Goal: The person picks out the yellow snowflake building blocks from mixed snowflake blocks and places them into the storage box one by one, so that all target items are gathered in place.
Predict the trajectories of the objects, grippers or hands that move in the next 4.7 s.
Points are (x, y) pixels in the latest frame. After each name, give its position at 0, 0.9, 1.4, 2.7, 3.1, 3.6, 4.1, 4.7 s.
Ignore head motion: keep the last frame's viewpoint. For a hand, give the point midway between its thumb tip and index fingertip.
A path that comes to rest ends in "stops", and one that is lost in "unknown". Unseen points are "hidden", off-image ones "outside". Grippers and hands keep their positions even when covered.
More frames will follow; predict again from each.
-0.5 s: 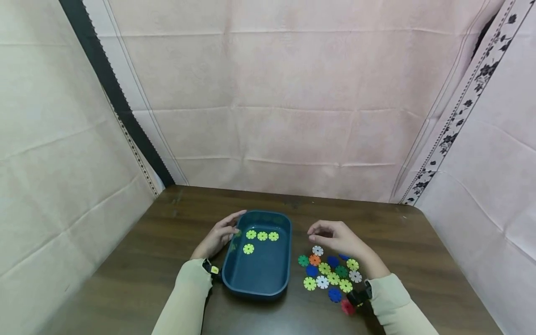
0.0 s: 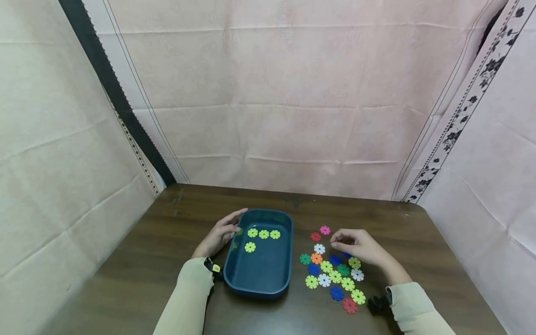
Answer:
yellow snowflake block: (354, 262) (357, 260) (358, 257) (360, 252) (355, 248) (333, 236) (308, 230) (272, 236)
right hand: (331, 245) (356, 258) (355, 259) (358, 252) (355, 245) (333, 233) (308, 227) (271, 232)

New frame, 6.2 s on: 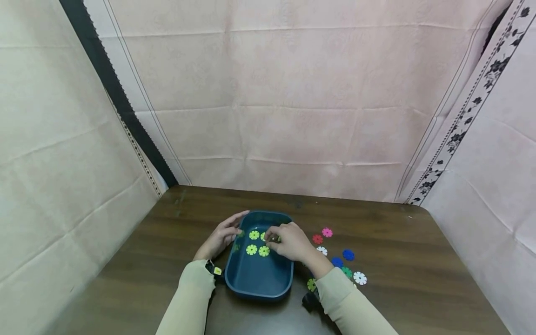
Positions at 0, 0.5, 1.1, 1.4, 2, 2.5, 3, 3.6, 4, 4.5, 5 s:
yellow snowflake block: (361, 301) (361, 301) (361, 301) (361, 301) (361, 301) (361, 301) (361, 301) (368, 295) (374, 293) (375, 291) (377, 290)
right hand: (264, 242) (264, 242) (263, 243) (264, 241) (293, 219) (336, 248) (360, 280) (370, 288) (376, 290) stops

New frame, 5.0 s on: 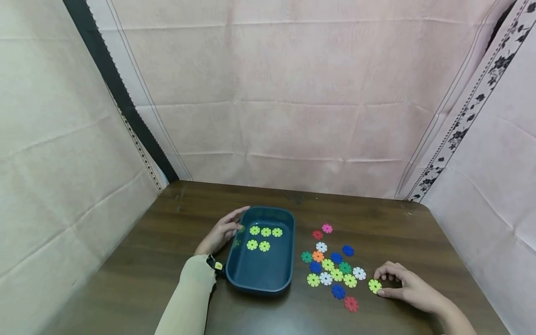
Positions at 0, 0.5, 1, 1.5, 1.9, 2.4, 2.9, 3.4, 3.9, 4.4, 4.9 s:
yellow snowflake block: (375, 286) (376, 281) (378, 269) (377, 269) (366, 252) (295, 229) (275, 243) stops
right hand: (375, 286) (379, 279) (382, 270) (381, 268) (369, 252) (298, 227) (271, 239) stops

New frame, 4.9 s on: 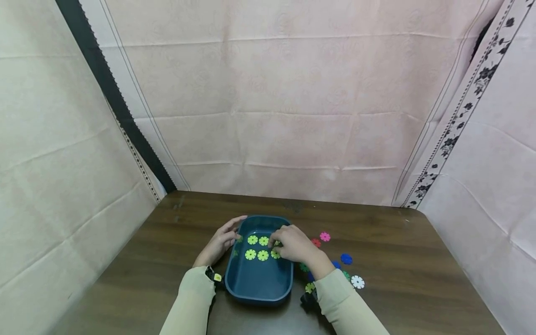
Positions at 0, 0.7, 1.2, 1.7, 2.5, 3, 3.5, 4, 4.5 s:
yellow snowflake block: (326, 273) (326, 273) (326, 273) (326, 273) (327, 272) (326, 271) (328, 268) (328, 263) (327, 263)
right hand: (269, 249) (267, 246) (278, 225) (303, 240) (326, 268) (325, 271) (328, 267) (329, 263) (328, 262)

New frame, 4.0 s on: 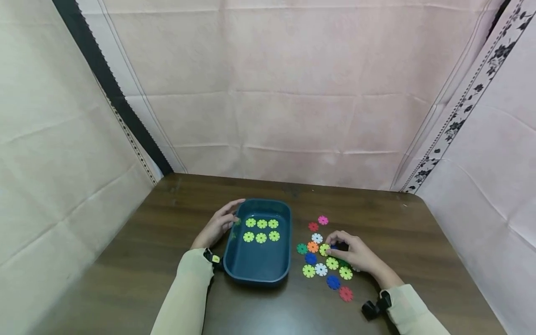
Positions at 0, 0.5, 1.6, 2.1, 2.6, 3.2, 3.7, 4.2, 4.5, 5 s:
yellow snowflake block: (325, 249) (324, 250) (324, 251) (324, 251) (324, 251) (325, 241) (289, 230) (249, 239) (250, 243) (247, 249)
right hand: (326, 249) (324, 249) (324, 249) (324, 249) (324, 249) (326, 238) (290, 227) (249, 233) (249, 238) (247, 244)

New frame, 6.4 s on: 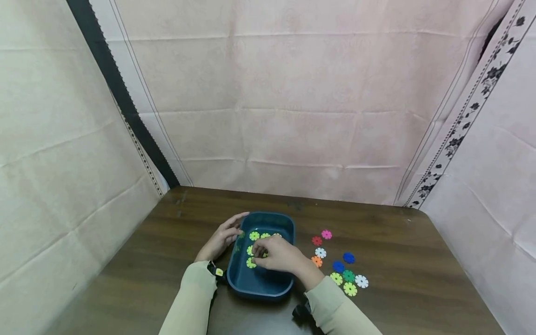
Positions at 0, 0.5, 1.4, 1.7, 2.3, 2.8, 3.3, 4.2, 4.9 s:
right hand: (250, 259) (250, 259) (252, 251) (276, 244) (311, 280) (312, 284) (312, 283) (312, 284) (312, 280)

